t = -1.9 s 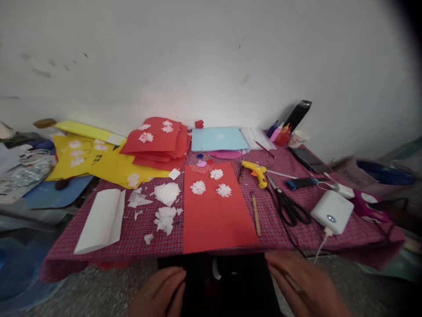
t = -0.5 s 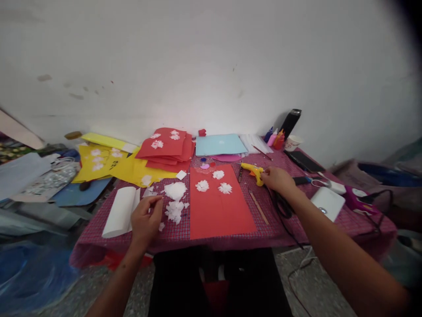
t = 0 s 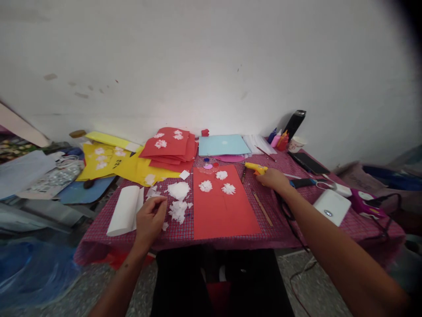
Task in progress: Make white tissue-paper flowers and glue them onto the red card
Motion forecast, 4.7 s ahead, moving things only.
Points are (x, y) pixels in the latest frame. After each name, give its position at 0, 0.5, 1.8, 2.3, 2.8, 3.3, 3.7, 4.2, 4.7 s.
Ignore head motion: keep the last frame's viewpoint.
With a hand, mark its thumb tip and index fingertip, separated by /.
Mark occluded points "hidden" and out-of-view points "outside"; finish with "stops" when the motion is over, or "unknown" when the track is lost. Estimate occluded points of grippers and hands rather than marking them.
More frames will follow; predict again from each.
yellow hot glue gun: (258, 169) (266, 165) (244, 197) (240, 195) (228, 199) (228, 199) stops
left hand: (166, 202)/(167, 199) (170, 204)/(173, 201) (191, 202)/(191, 205) (205, 201)/(206, 202) (198, 199)/(198, 199) stops
right hand: (257, 175)/(262, 177) (263, 179)/(266, 176) (237, 205)/(236, 208) (234, 205)/(237, 209) (224, 207)/(229, 217) (225, 206)/(229, 217) (224, 207)/(226, 215) (222, 206)/(219, 208) (224, 205)/(222, 207)

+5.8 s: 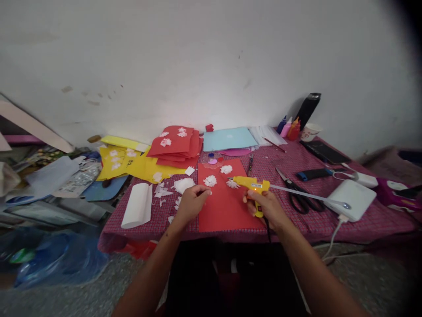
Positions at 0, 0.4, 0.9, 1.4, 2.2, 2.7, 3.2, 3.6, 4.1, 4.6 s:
left hand: (209, 192)/(211, 193) (211, 193)/(213, 193) (212, 193)/(216, 194) (212, 193)/(216, 196) (210, 198)/(218, 191) (214, 194)/(215, 198) (214, 194)/(214, 199) (213, 201)/(218, 190) (164, 212)/(166, 208) (170, 218)/(173, 218)

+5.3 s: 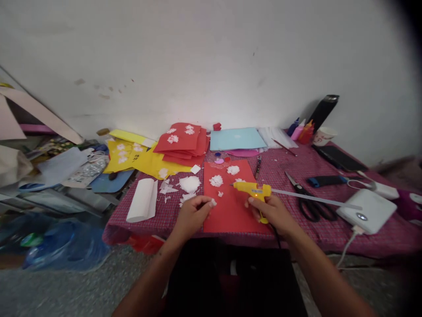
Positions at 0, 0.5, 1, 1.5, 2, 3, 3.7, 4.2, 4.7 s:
yellow hot glue gun: (256, 191) (244, 196) (242, 195) (241, 197) (239, 199) (242, 195) (251, 193) (281, 176) (274, 173)
right hand: (249, 198)/(249, 208) (240, 204)/(235, 202) (239, 203)/(234, 201) (240, 205)/(235, 203) (237, 207)/(231, 205) (239, 204)/(231, 196) (244, 204)/(245, 213) (272, 184)/(277, 186) (275, 172)/(280, 178)

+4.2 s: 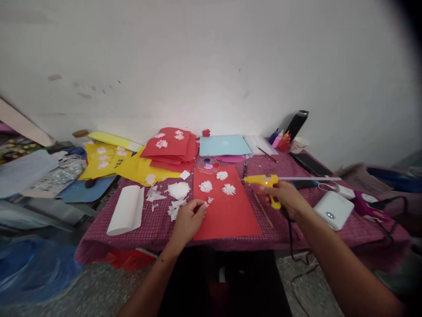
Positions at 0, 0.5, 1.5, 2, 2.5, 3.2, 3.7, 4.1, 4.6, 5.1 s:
small white tissue piece: (206, 204) (206, 205) (213, 203) (210, 208) (218, 202) (213, 200) stops
small white tissue piece: hidden hidden hidden hidden hidden hidden hidden hidden (182, 197) (194, 210)
left hand: (204, 206)/(207, 208) (204, 206)/(207, 207) (206, 210)/(209, 204) (206, 210)/(211, 212) (201, 211)/(206, 206) (200, 213)/(207, 207) (183, 223)/(188, 218) (174, 209)/(179, 202) (181, 197)/(182, 200) (194, 207)/(196, 207)
right hand: (258, 189)/(262, 191) (260, 177)/(264, 183) (214, 204)/(217, 206) (209, 211)/(210, 206) (220, 202)/(218, 205) (217, 200)/(213, 202) (222, 202)/(217, 197) (225, 203)/(222, 202) (224, 202)/(221, 202) (204, 215)/(204, 212)

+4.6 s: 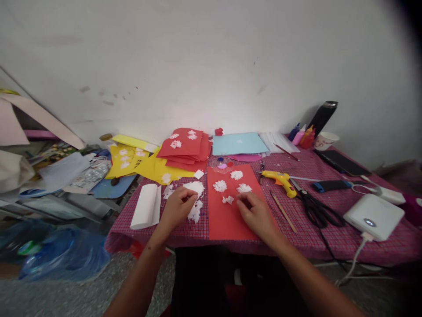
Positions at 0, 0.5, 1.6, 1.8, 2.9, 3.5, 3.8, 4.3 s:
small white tissue piece: (197, 195) (210, 210) (225, 217) (226, 219) (226, 202) stops
left hand: (196, 196)/(197, 199) (210, 206)/(211, 207) (226, 223)/(223, 215) (225, 221)/(223, 221) (221, 225)/(227, 226) (213, 228)/(220, 225) (197, 200)/(199, 200) (197, 197)/(198, 202)
right hand: (240, 202)/(236, 202) (220, 215)/(219, 212) (229, 219)/(229, 222) (227, 223)/(226, 220) (231, 203)/(231, 206) (231, 211)/(228, 206) (232, 216)/(228, 216) (232, 216)/(228, 217)

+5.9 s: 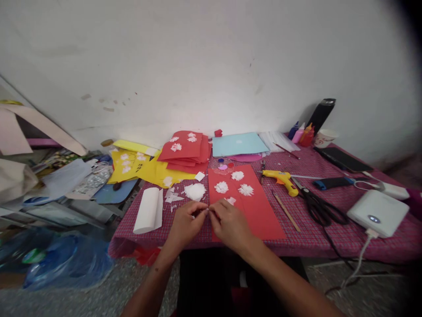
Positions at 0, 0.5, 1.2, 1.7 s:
small white tissue piece: (208, 209) (214, 212) (224, 221) (228, 227)
left hand: (206, 211)/(209, 210) (215, 214)/(213, 213) (224, 226)/(222, 217) (227, 227)/(226, 227)
right hand: (213, 212)/(209, 213) (218, 220)/(216, 209) (226, 222)/(226, 227) (230, 232)/(225, 226)

